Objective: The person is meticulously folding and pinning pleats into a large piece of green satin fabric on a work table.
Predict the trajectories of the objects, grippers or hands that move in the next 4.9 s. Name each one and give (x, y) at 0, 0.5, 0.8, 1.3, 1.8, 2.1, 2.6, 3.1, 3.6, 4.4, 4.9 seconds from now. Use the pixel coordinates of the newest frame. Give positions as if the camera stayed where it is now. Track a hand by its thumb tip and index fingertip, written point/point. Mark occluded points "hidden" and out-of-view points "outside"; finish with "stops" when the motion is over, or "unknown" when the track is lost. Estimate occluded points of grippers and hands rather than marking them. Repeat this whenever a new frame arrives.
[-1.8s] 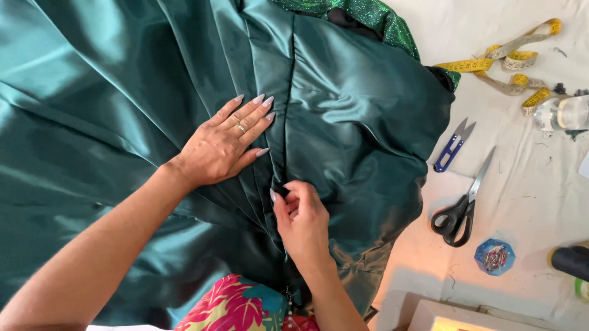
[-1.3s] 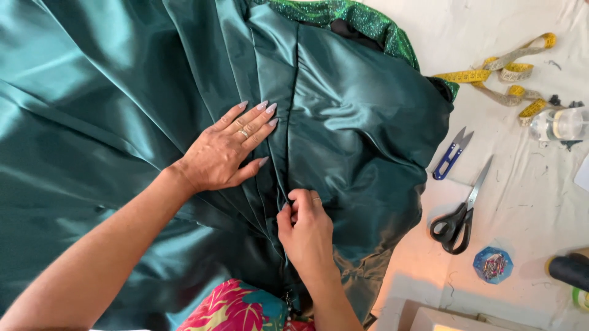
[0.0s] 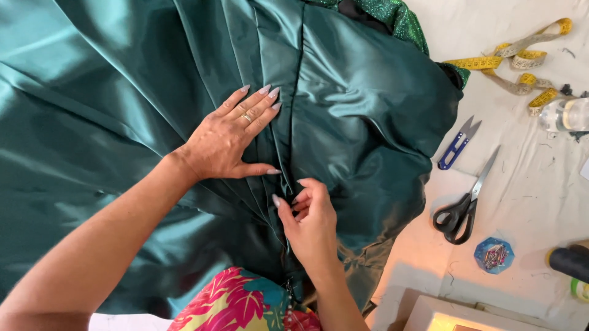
left hand: (278, 172)/(280, 105) (278, 198)/(279, 105) (277, 197)/(280, 104) (279, 196)/(279, 104) (279, 194)/(279, 104) (280, 194)/(279, 105) (279, 194)/(279, 105) (279, 194)/(279, 103) (278, 190)/(278, 105) (278, 183)/(280, 104) (280, 174)/(280, 103)
right hand: (278, 200)/(300, 184) (285, 203)/(300, 198) (283, 203)/(304, 191) (283, 204)/(299, 200) (286, 204)/(305, 196) (285, 206)/(297, 199) (284, 211)/(303, 189) (281, 197)/(300, 185) (280, 205)/(283, 179) (273, 199)/(290, 188) (276, 187)/(296, 172)

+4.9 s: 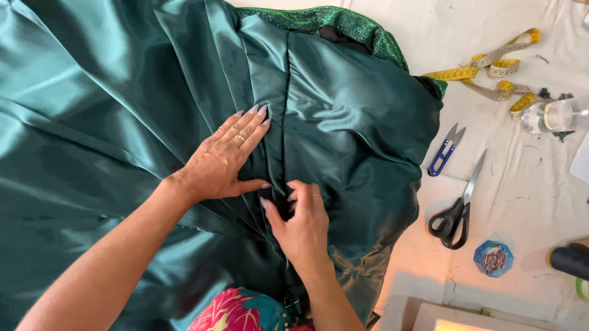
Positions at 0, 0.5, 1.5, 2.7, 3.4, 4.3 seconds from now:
green satin dress: (214, 144) (213, 148) (211, 147) (216, 141) (208, 158) (216, 145)
left hand: (273, 189)/(269, 122) (273, 187)/(267, 120) (275, 187)/(269, 122) (282, 191)/(271, 117) (268, 180)/(257, 95) (265, 77)/(266, 56)
right hand: (270, 202)/(289, 186) (279, 196)/(291, 191) (283, 210)/(276, 185) (279, 220)/(280, 212) (272, 171)/(266, 157) (274, 175)/(273, 157)

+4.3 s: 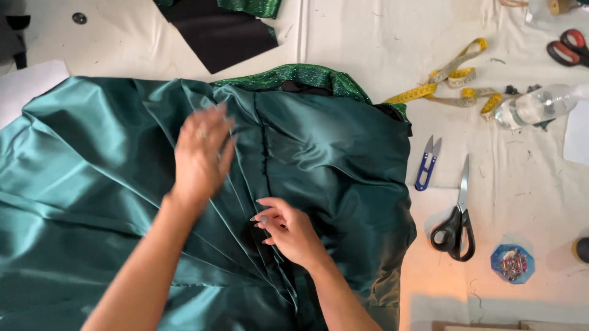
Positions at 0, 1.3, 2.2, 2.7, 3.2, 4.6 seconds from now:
green satin dress: (204, 204) (191, 215) (195, 212) (200, 212) (206, 216) (196, 221)
left hand: (237, 137)/(233, 121) (266, 229)/(248, 204) (235, 215)/(237, 190) (239, 185)/(253, 166) (260, 166)/(255, 176) (259, 222)/(252, 196)
right hand: (261, 221)/(259, 204) (213, 88)/(205, 73) (251, 217)/(259, 200) (260, 211)/(263, 207) (249, 200)/(273, 185) (264, 195)/(265, 189)

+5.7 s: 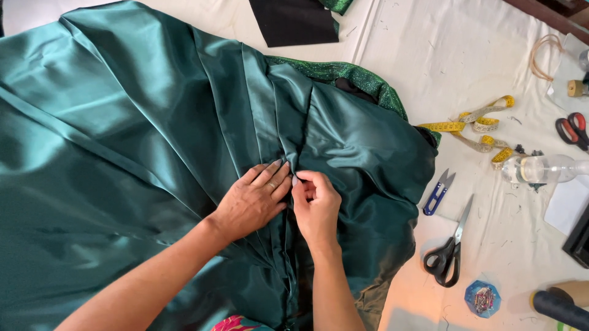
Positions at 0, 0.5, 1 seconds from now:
right hand: (301, 180)/(298, 175) (290, 190)/(295, 175) (286, 192)/(288, 175)

